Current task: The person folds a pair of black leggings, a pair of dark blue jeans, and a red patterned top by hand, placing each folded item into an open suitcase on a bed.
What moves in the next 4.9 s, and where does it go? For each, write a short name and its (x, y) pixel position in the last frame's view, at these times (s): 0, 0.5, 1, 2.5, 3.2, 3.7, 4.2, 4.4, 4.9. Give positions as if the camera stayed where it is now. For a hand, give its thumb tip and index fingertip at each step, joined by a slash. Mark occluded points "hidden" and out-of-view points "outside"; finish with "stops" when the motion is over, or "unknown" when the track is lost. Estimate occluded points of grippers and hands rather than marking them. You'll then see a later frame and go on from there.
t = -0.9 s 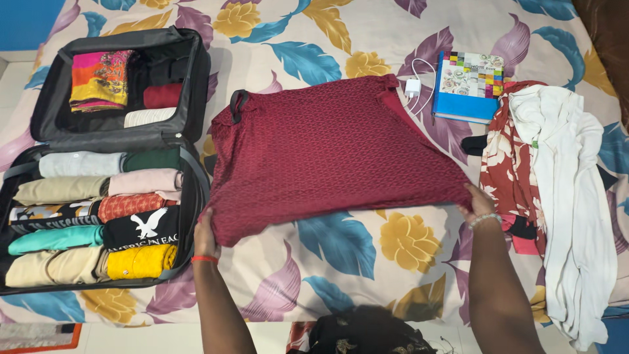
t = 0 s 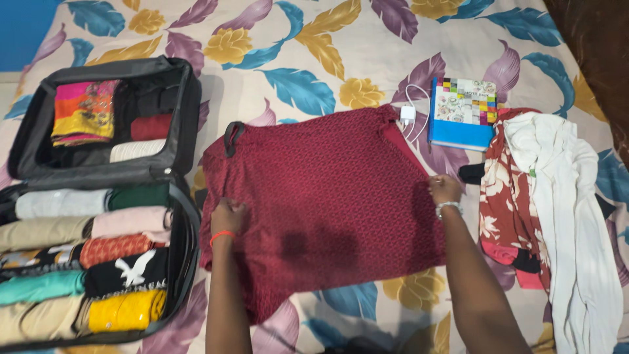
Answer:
red patterned top: (319, 205) (322, 197) (321, 196) (328, 192) (330, 170) (331, 176) (332, 193) stops
left hand: (242, 204)/(234, 203) (260, 167)/(254, 170) (259, 164)/(248, 162) (256, 134)/(244, 140) (238, 96)/(242, 99) (277, 140)/(265, 126) (275, 207)/(268, 191) (267, 225)/(256, 210) (250, 271)/(217, 281)
right hand: (430, 176)/(432, 179) (403, 133)/(404, 127) (410, 136)/(418, 130) (413, 105)/(413, 110) (436, 90)/(433, 94) (377, 128)/(383, 112) (416, 182)/(424, 168) (428, 195)/(440, 182) (434, 225)/(457, 230)

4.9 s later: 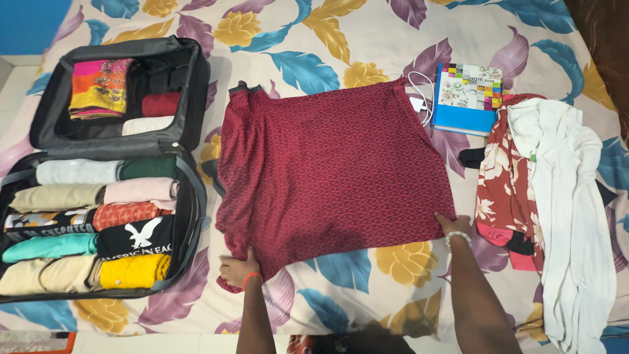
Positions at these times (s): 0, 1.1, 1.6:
left hand: (252, 247)/(220, 254) (228, 224)/(220, 233) (208, 213)/(218, 215)
right hand: (433, 211)/(456, 217) (448, 202)/(461, 198) (400, 199)/(406, 197)

